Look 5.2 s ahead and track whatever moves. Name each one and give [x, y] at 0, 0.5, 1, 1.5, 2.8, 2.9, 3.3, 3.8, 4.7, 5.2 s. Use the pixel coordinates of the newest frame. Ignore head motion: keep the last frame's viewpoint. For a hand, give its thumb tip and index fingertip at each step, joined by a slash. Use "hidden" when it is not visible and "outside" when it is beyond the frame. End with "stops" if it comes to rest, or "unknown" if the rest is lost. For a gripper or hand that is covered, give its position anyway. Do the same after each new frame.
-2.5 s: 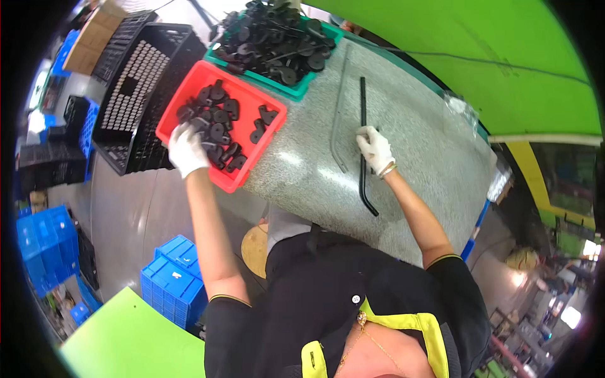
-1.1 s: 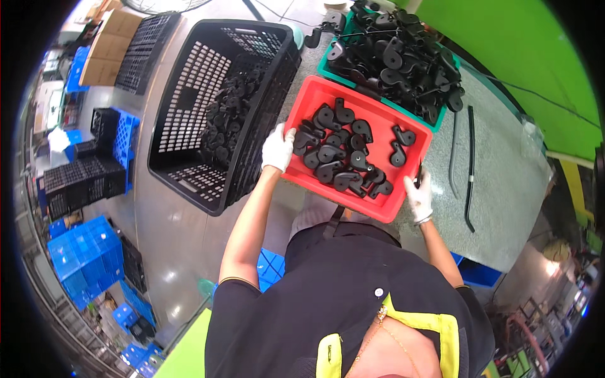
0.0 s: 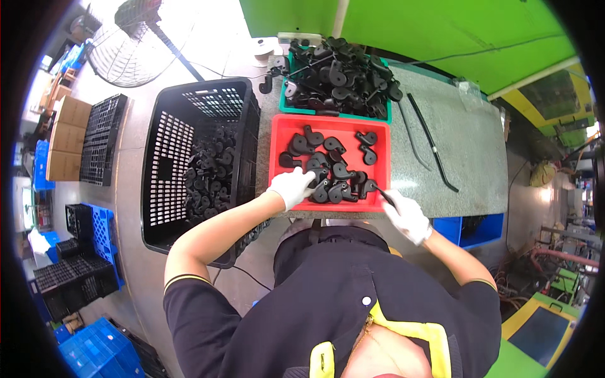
slim black trimming knife: [386, 197] [328, 166] [320, 181] hidden hidden hidden [353, 164] [357, 156] [360, 160] hidden
black plastic hinge part: [317, 177] [320, 176] [309, 192] [294, 175] [321, 185] [321, 186] [333, 180] [338, 181] [210, 185] hidden
left hand: [312, 192]/[309, 178] [323, 184]/[316, 171] [303, 201]/[312, 188] [297, 182]/[300, 168] [335, 191]/[326, 174] [335, 191]/[326, 175] [337, 196]/[322, 165] [327, 189]/[322, 168] [219, 184]/[210, 179] [285, 184]/[281, 171]
right hand: [385, 204]/[383, 196] [320, 181]/[323, 165] [310, 193]/[310, 182] [312, 175]/[312, 160] [344, 196]/[334, 174] [344, 196]/[334, 174] [344, 174]/[342, 166] [351, 164]/[344, 168] [356, 166]/[358, 160] [347, 177]/[352, 168]

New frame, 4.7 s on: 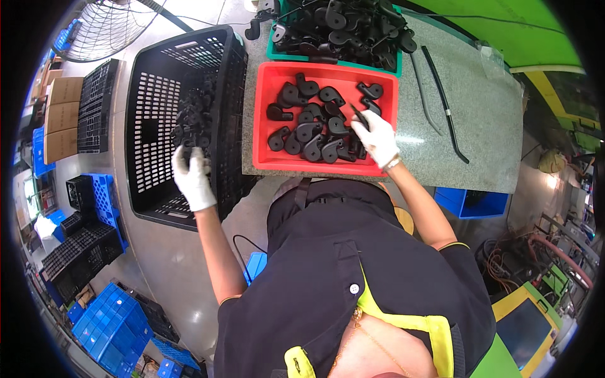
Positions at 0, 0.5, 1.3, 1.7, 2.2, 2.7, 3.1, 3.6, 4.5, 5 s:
bent black metal tube: [446, 107] [446, 107] [446, 107] [446, 107] [446, 107] [446, 107] [446, 107] [446, 107] [452, 109] [386, 140]
slim black trimming knife: [360, 117] hidden hidden hidden hidden [346, 141] [360, 129] [400, 118] [406, 128] [406, 128]
black plastic hinge part: [337, 126] [343, 122] [321, 140] [318, 145] [319, 147] [329, 148] [340, 144] [322, 148] [308, 138] [286, 124]
left hand: [198, 149]/[190, 144] [269, 145]/[264, 131] [325, 149]/[324, 127] [329, 150]/[325, 132] [330, 152]/[326, 137] [336, 158]/[325, 131] [337, 158]/[334, 129] [307, 138]/[328, 130] [307, 130]/[308, 118] [270, 122]/[283, 114]
right hand: [354, 124]/[358, 117] [344, 135]/[352, 125] [344, 154]/[338, 132] [341, 158]/[335, 132] [340, 160]/[336, 137] [343, 150]/[346, 133] [357, 137]/[350, 132] [401, 118]/[407, 115] [454, 130]/[451, 134] [436, 162]/[426, 153]

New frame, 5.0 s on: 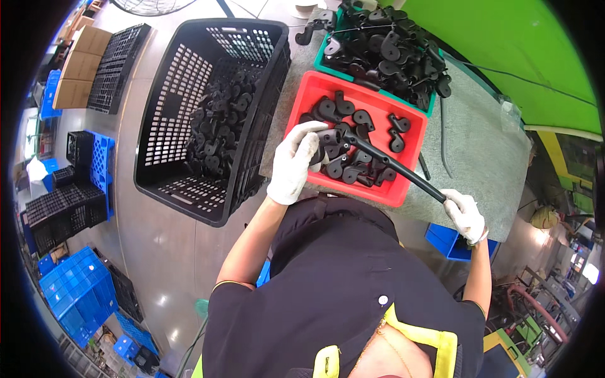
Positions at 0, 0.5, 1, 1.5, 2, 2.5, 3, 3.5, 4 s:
bent black metal tube: [408, 174] [420, 190] [486, 157] [577, 94] [576, 82] [455, 145] [412, 184] [413, 189] [415, 196]
black plastic hinge part: [328, 138] [329, 156] [362, 67] hidden hidden [304, 76] [275, 153] [281, 156] [290, 156]
left hand: [315, 132]/[325, 128] [320, 147]/[326, 141] [349, 44]/[343, 35] unknown
right hand: [447, 203]/[440, 193] [459, 206]/[452, 201] [516, 194]/[512, 179] unknown

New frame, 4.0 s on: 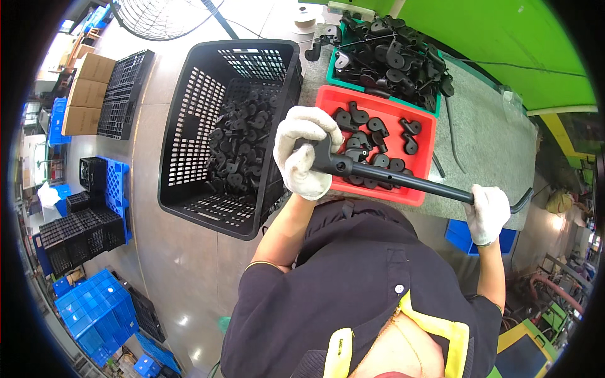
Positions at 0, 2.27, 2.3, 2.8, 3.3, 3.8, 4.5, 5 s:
bent black metal tube: [435, 188] [467, 137] stops
slim black trimming knife: [439, 164] [443, 151] [445, 152] [404, 157] [385, 158] [382, 159] hidden hidden
black plastic hinge part: hidden [352, 146] [353, 145] [365, 149] [365, 156] [362, 160] hidden hidden
black plastic hinge part: [379, 141] [379, 141] [379, 141] [379, 141] [379, 141] [379, 141] [378, 138] [376, 163]
left hand: [308, 149]/[319, 136] [356, 158]/[348, 145] [355, 158]/[348, 145] [372, 160]/[369, 141] [374, 162]/[369, 144] [370, 163]/[366, 146] [272, 144]/[266, 137] [380, 170]/[375, 151]
right hand: [467, 197]/[474, 183] [439, 158]/[443, 153] [441, 159]/[445, 154] [403, 168]/[400, 148] [389, 175]/[385, 148] [388, 176]/[383, 149] [380, 146]/[387, 137] [385, 169]/[383, 153]

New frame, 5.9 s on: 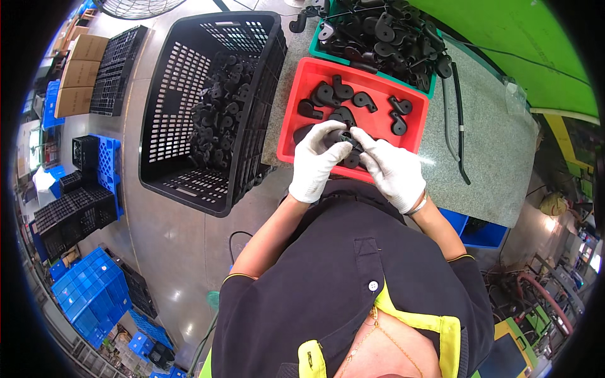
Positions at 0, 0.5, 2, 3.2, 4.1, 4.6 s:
black plastic hinge part: [364, 101] [364, 101] [330, 136] [337, 125] [342, 127] [368, 136]
left hand: [345, 146]/[342, 126] [345, 145]/[340, 127] [337, 141]/[336, 126] [342, 128]/[342, 115] [352, 132]/[350, 115] [372, 143]/[373, 123]
right hand: [363, 158]/[357, 128] [361, 157]/[355, 131] [361, 151]/[357, 129] [358, 150]/[360, 128] [360, 151]/[361, 130] [395, 163]/[402, 139]

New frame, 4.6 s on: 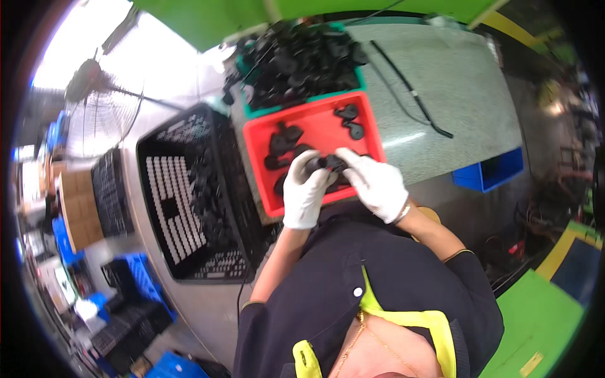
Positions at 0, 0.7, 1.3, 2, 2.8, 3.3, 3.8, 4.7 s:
slim black trimming knife: hidden [326, 177] [334, 129] [317, 170] [302, 180] [321, 143] [325, 123] [305, 178]
black plastic hinge part: [321, 164] [307, 177] [203, 210] hidden hidden hidden hidden hidden
black plastic hinge part: [354, 129] [354, 129] [345, 126] [302, 182] [288, 189] [244, 196] hidden hidden
black plastic hinge part: [347, 112] [347, 112] [347, 112] [347, 112] [347, 112] [347, 112] [324, 130] [291, 182]
left hand: [323, 171]/[315, 153] [318, 180]/[308, 165] [199, 215]/[192, 213] [305, 190]/[304, 175] [305, 188]/[294, 174] [249, 188]/[246, 189] [245, 193]/[238, 188] [295, 186]/[288, 170]
right hand: [352, 174]/[344, 152] [336, 188]/[323, 166] [347, 131]/[346, 126] [308, 190]/[294, 175] [322, 191]/[300, 171] [325, 150]/[326, 139] [322, 136]/[327, 129] [320, 185]/[303, 165]

